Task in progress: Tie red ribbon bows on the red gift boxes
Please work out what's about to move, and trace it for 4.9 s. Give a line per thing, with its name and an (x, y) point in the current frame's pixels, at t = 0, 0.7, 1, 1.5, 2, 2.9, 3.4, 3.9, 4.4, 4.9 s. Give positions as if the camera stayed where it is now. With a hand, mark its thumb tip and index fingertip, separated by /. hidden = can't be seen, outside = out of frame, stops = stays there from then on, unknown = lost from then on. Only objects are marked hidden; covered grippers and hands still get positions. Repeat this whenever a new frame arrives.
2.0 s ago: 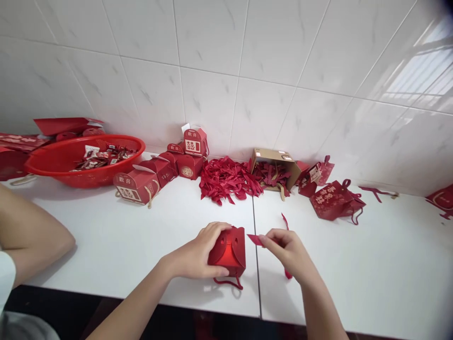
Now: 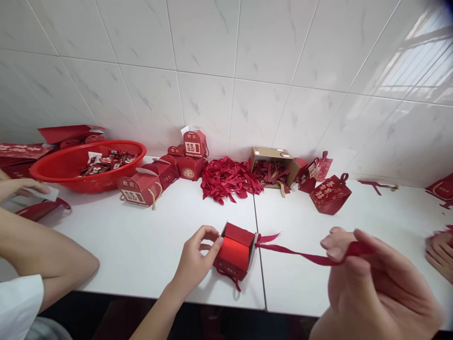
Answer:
red satin ribbon: (301, 254) (246, 245) (246, 244) (228, 241) (223, 240) (240, 242) (241, 244) (249, 244) (237, 242) (238, 242)
left hand: (220, 238)/(218, 237) (215, 237)/(213, 236) (216, 237)/(216, 236) (197, 235)/(194, 245) (220, 226)/(221, 240) (223, 236)/(217, 241) (220, 239)/(210, 248) (212, 241)/(210, 248) (212, 261)/(214, 269) (203, 237)/(202, 237)
right hand: (332, 245)/(334, 233) (225, 235)/(223, 243) (226, 237)/(224, 243) (250, 232)/(247, 226) (255, 246)/(255, 239) (257, 239)/(269, 256) (253, 237)/(263, 255) (281, 247)/(280, 245) (259, 266)/(253, 267) (278, 250)/(272, 255)

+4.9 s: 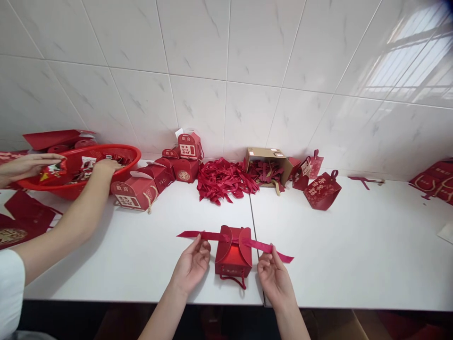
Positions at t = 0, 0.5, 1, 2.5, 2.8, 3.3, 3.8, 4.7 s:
red gift box with cord handle: (234, 252) (234, 252) (234, 252) (234, 252) (234, 252) (234, 252) (232, 254) (232, 262)
red satin ribbon: (236, 241) (236, 238) (246, 230) (238, 208) (235, 239) (232, 242) (231, 243) (229, 253)
left hand: (202, 238)/(201, 238) (187, 208)/(182, 206) (223, 184)/(224, 189) (232, 218)/(238, 214) (168, 244)/(168, 242) (218, 242)/(218, 236) (226, 243)/(223, 235) (214, 260)/(213, 268)
right hand: (274, 247)/(269, 252) (294, 221)/(289, 218) (278, 194)/(272, 196) (260, 214)/(247, 206) (302, 238)/(298, 238) (258, 240)/(252, 226) (239, 253)/(236, 232) (256, 240)/(255, 253)

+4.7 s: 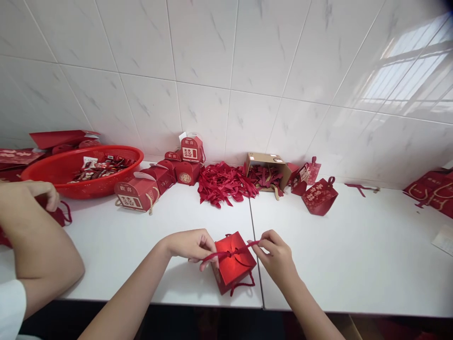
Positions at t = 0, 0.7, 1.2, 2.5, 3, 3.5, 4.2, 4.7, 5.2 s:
red gift box with cord handle: (234, 262) (234, 265) (235, 267) (307, 198) stops
red satin ribbon: (231, 253) (236, 249) (236, 250) (313, 191) stops
red gift box with cord handle: hidden (180, 182) (180, 182) (180, 182) (180, 182) (181, 182) (217, 244) (219, 263) (219, 263)
left hand: (216, 260)/(214, 268) (226, 255)/(241, 253) (227, 252)/(235, 257) (209, 234)/(211, 243) (187, 208)/(177, 200) (186, 188)/(175, 179) (210, 266)/(210, 237) (212, 285)/(214, 249) (212, 285)/(214, 249)
right hand: (257, 242)/(255, 254) (238, 258)/(237, 262) (243, 260)/(243, 260) (252, 280)/(244, 242) (291, 229)/(322, 222) (257, 244)/(250, 230) (231, 214)/(234, 211) (230, 210)/(233, 206) (226, 202)/(229, 198)

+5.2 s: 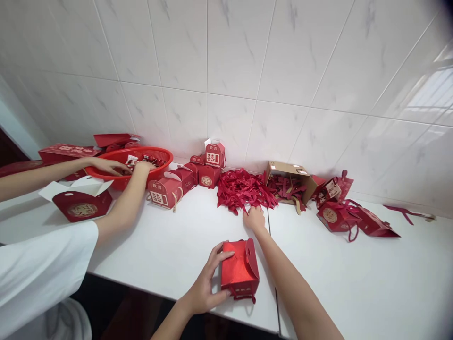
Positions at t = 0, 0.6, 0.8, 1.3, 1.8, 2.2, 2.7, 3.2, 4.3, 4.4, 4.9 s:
red gift box with cord handle: (240, 269) (246, 269) (251, 269) (258, 272) (257, 272) (258, 272) (254, 269) (247, 267) (250, 268) (250, 266) (251, 264)
red satin ribbon: (246, 209) (366, 233) (335, 283) (314, 309) (318, 302) (287, 283) (341, 297) (255, 273) (228, 251) (234, 249) (252, 254)
left hand: (228, 291)/(231, 254) (233, 287)/(242, 253) (241, 271)/(251, 252) (253, 260)/(262, 257) (253, 258)/(262, 260) (251, 244)/(258, 249) (236, 257)/(238, 248) (229, 248)/(226, 242) (204, 241)/(204, 243) (218, 237)/(217, 237) (239, 245)/(230, 258)
right hand: (245, 207)/(248, 204) outside/(446, 227) (363, 246)/(344, 239) (279, 264)/(282, 262) (268, 255)/(271, 256) (267, 253)/(260, 245) (442, 327)/(415, 316) (249, 253)/(249, 262) (280, 260)/(275, 253) (274, 265)/(272, 255) (270, 261)/(270, 260)

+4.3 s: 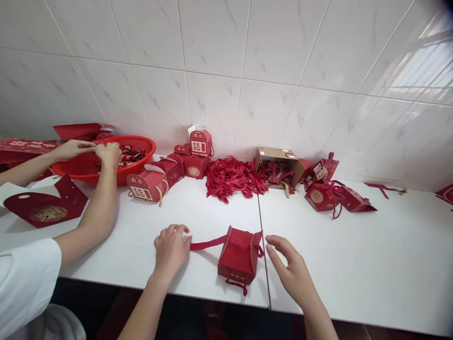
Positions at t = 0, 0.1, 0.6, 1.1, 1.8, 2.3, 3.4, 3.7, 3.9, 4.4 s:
red satin ribbon: (218, 241) (223, 239) (241, 242) (245, 240) (242, 244) (243, 241) (237, 239) (239, 239) (243, 237) (250, 239)
left hand: (193, 234)/(192, 236) (206, 229)/(205, 229) (228, 235)/(219, 248) (230, 233)/(225, 240) (227, 237)/(222, 248) (227, 235)/(219, 246) (211, 238)/(214, 231) (198, 232)/(201, 225) (190, 221)/(194, 218) (226, 197)/(230, 196)
right hand: (268, 245)/(264, 238) (263, 251)/(260, 241) (259, 247)/(259, 246) (262, 238)/(259, 242) (257, 244)/(263, 258) (264, 237)/(265, 251) (263, 253)/(260, 242) (281, 246)/(283, 238) (298, 242)/(297, 241) (293, 212)/(290, 209)

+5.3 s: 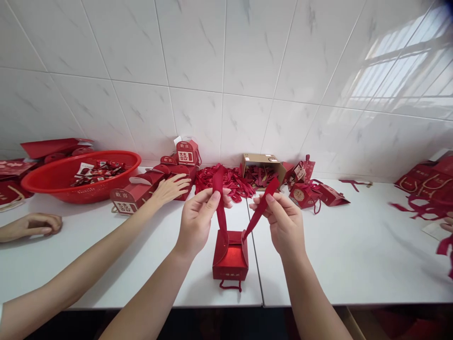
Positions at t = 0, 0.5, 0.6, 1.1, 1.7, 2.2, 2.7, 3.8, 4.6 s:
red gift box with cord handle: (231, 256) (231, 256) (231, 256) (231, 256) (231, 256) (232, 255) (233, 253) (235, 265) (234, 265)
red satin ribbon: (237, 231) (239, 210) (238, 212) (231, 223) (233, 246) (230, 247) (232, 246) (235, 250) (235, 253)
left hand: (219, 193)/(228, 191) (242, 215)/(231, 198) (240, 218)/(232, 198) (227, 210)/(229, 201) (173, 247)/(175, 236) (223, 242)/(225, 235) (226, 244)/(219, 233) (227, 254)/(239, 254) (223, 251)/(228, 255)
right hand: (268, 195)/(262, 198) (242, 217)/(236, 218) (242, 215)/(237, 220) (247, 223)/(232, 223) (291, 246)/(292, 254) (240, 254)/(241, 229) (245, 244)/(243, 230) (234, 254)/(231, 260) (249, 260)/(248, 263)

